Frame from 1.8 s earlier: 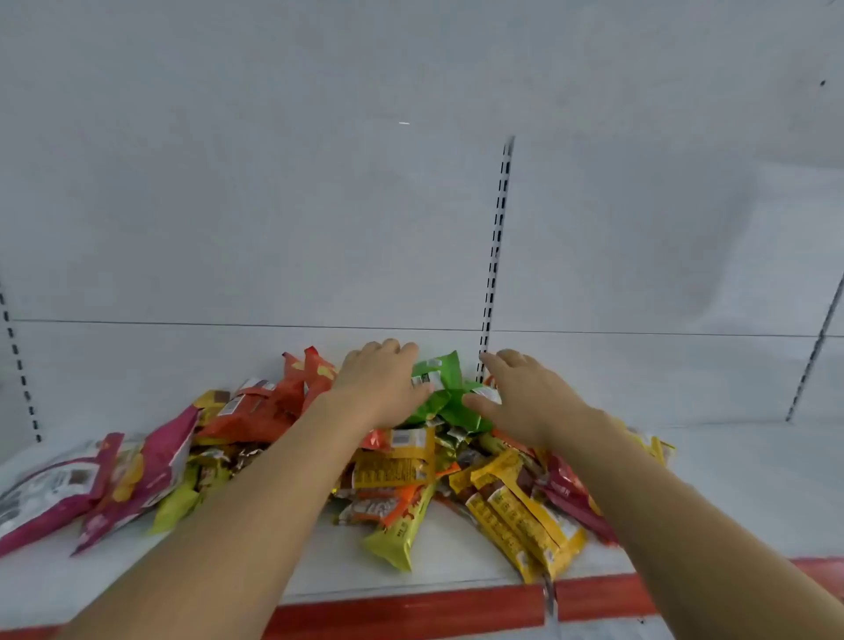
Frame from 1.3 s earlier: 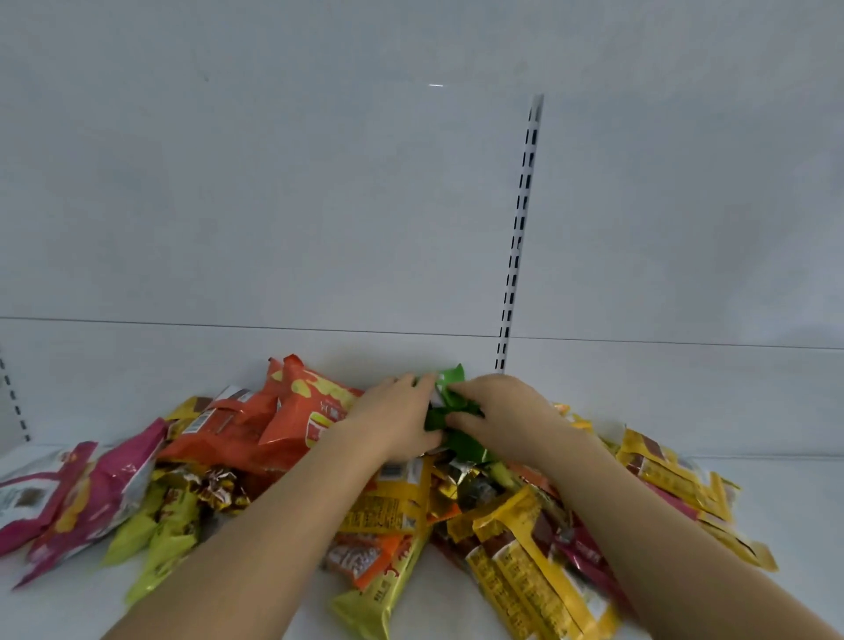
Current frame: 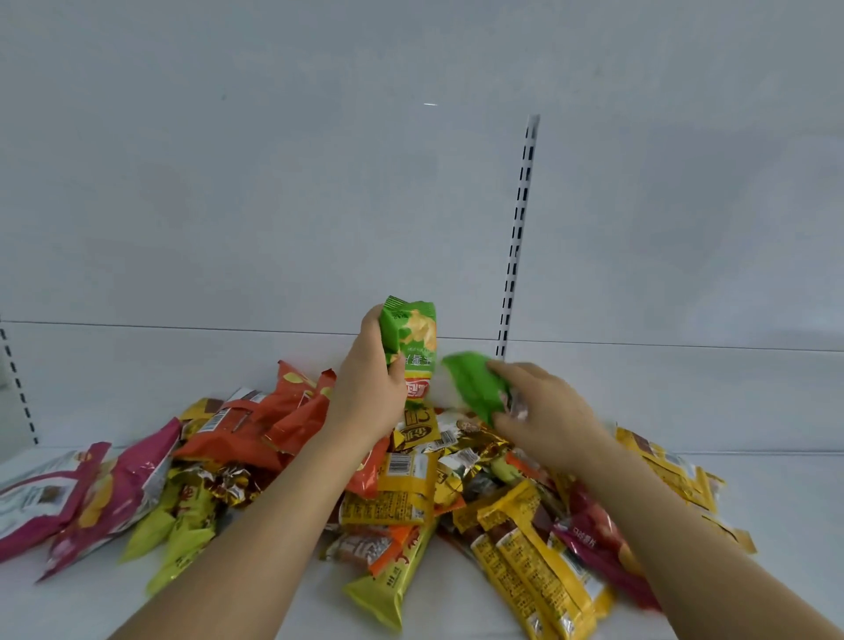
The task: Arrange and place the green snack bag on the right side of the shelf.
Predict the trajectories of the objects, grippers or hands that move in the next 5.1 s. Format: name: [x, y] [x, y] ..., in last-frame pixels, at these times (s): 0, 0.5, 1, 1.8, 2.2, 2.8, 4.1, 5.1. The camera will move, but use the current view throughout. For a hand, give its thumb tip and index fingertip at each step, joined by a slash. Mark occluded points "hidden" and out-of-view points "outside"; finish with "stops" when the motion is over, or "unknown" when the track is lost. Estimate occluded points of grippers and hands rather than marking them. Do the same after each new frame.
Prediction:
green snack bags: [419, 354] [516, 341] outside outside outside outside outside hidden
left hand: [398, 350]/[381, 304] [515, 309]/[507, 303] outside/[837, 367] outside outside outside outside outside
right hand: [496, 414]/[487, 355] [534, 377]/[526, 326] outside outside outside outside outside outside

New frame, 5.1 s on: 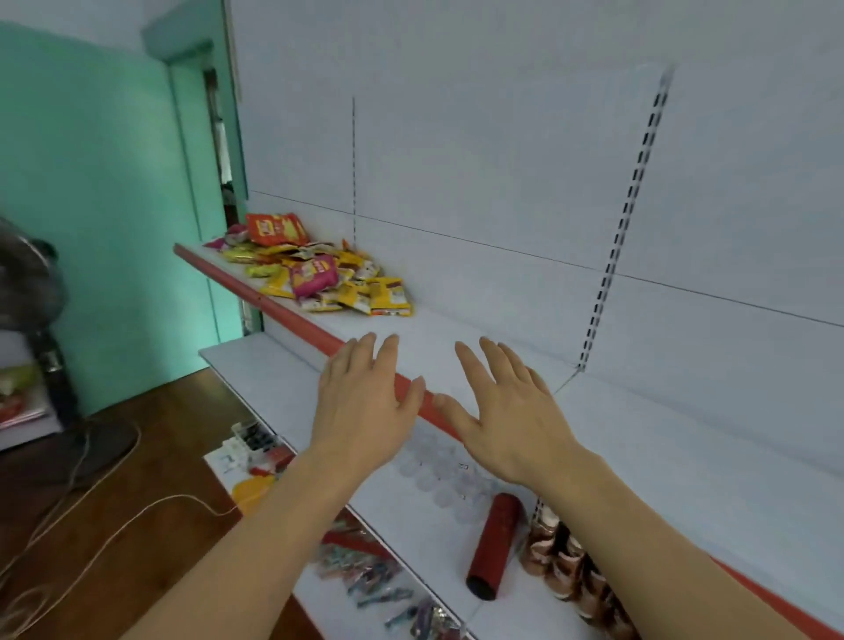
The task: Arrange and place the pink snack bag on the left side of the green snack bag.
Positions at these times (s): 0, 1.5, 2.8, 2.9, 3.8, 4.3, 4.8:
pink Lay's chip bags: [314, 274] [291, 261] [190, 215] [190, 217] [179, 202] [178, 194] [184, 197]
left hand: [419, 373]/[390, 328] [302, 266]/[306, 249] [206, 219]/[205, 203] [202, 217]/[198, 203] [207, 216]/[211, 205] [193, 199]/[211, 193] [191, 198]/[196, 192]
right hand: [445, 392]/[461, 335] [298, 267]/[322, 250] [214, 223]/[222, 212] [219, 223]/[226, 210] [208, 207]/[209, 196] [208, 224]/[206, 209] [206, 241]/[221, 226]

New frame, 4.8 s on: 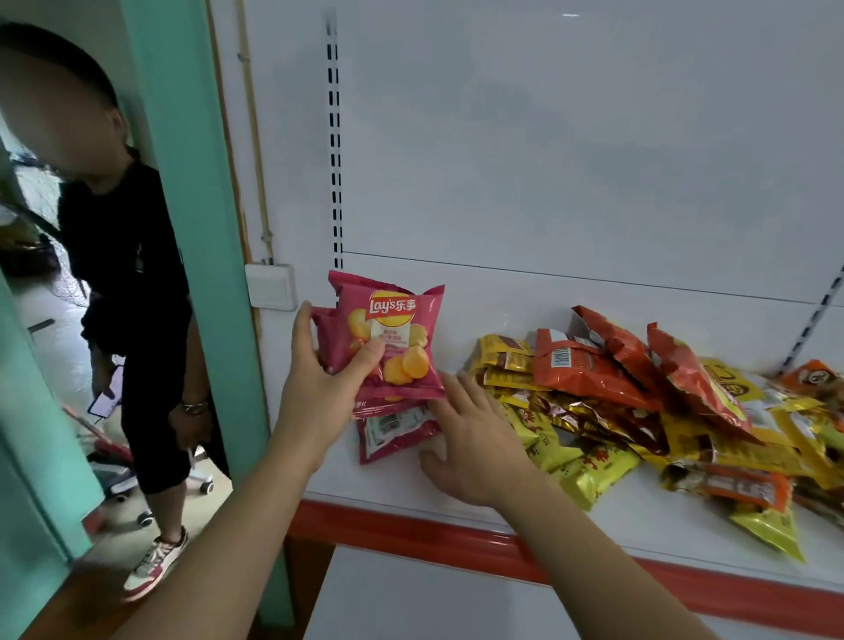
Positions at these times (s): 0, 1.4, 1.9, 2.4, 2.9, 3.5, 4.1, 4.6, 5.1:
pink Lay's chip bags: [382, 343] outside hidden hidden hidden outside outside outside outside
left hand: [382, 335]/[315, 297] [760, 367]/[653, 279] outside unknown
right hand: [420, 443]/[422, 378] outside unknown

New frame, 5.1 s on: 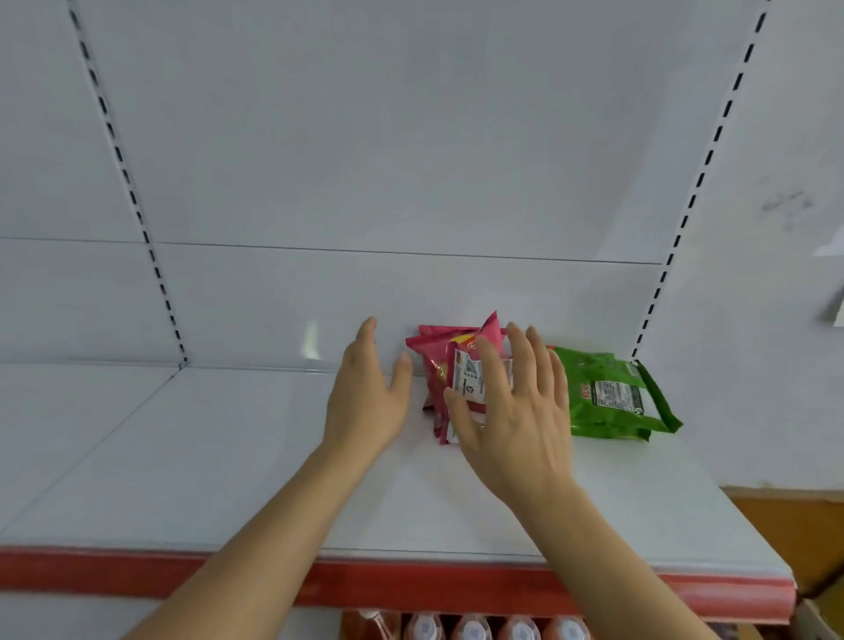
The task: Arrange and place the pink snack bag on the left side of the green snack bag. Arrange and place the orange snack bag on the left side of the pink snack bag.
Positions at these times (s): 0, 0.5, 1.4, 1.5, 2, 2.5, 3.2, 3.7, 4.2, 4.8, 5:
left hand: [404, 351]/[368, 314] [249, 376]/[218, 313] outside outside outside outside outside outside outside outside outside
right hand: [460, 385]/[488, 343] [282, 405]/[339, 341] outside outside outside outside outside outside outside outside outside

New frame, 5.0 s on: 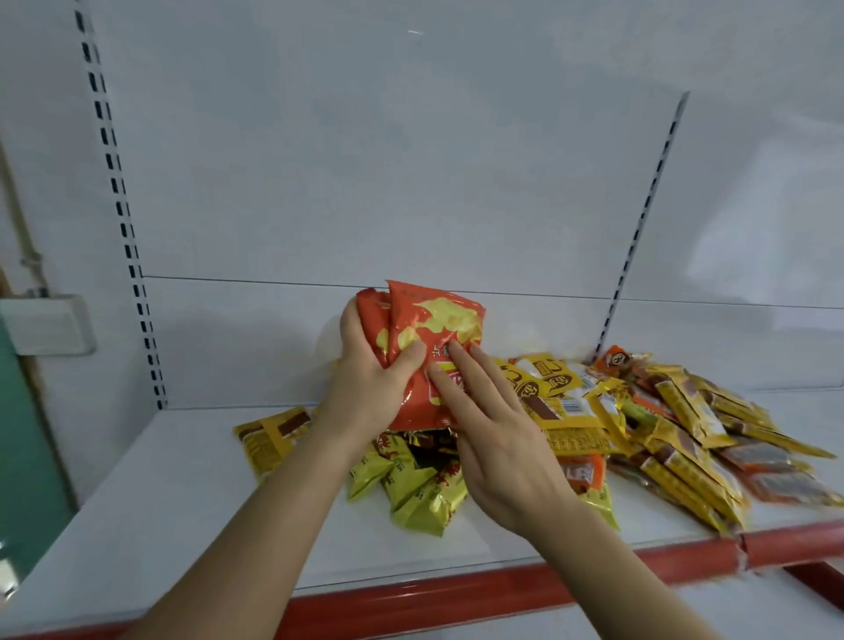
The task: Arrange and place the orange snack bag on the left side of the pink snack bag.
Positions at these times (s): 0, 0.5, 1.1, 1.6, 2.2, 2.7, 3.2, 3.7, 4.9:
orange chip bags: [422, 354] [361, 362] [448, 344] [739, 413] outside outside outside outside outside
left hand: [422, 333]/[368, 293] [345, 334]/[278, 295] [431, 317]/[374, 271] [704, 377]/[652, 308] outside outside outside outside outside
right hand: [464, 426]/[436, 362] [435, 394]/[429, 351] [495, 392]/[489, 326] [798, 433]/[843, 367] outside outside outside outside outside

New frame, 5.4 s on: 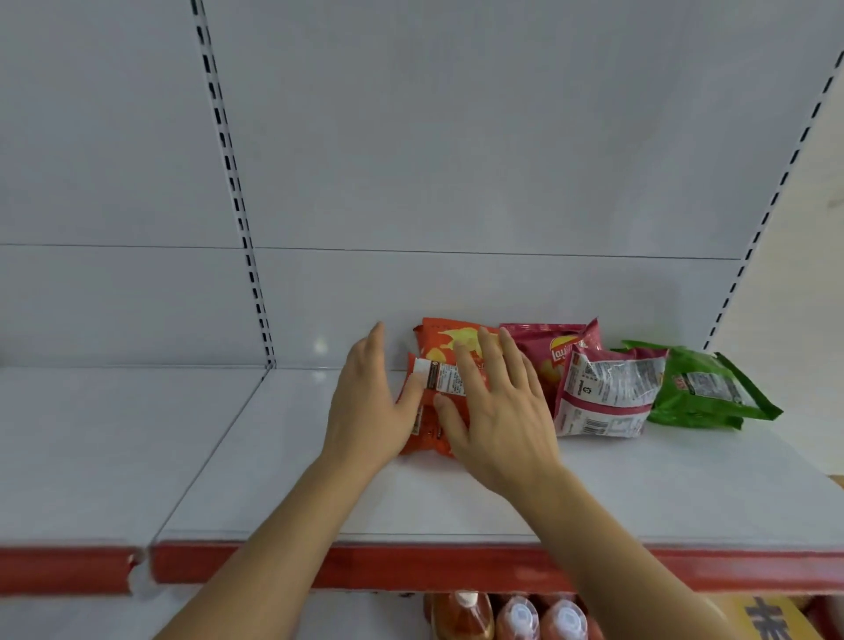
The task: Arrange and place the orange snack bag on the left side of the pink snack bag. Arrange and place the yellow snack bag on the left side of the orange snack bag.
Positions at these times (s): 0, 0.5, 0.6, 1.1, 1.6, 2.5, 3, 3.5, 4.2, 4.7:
left hand: [421, 365]/[377, 318] [249, 378]/[201, 315] [168, 388]/[120, 321] outside outside outside outside outside outside outside
right hand: [442, 391]/[462, 343] [268, 394]/[310, 325] [191, 406]/[243, 334] outside outside outside outside outside outside outside

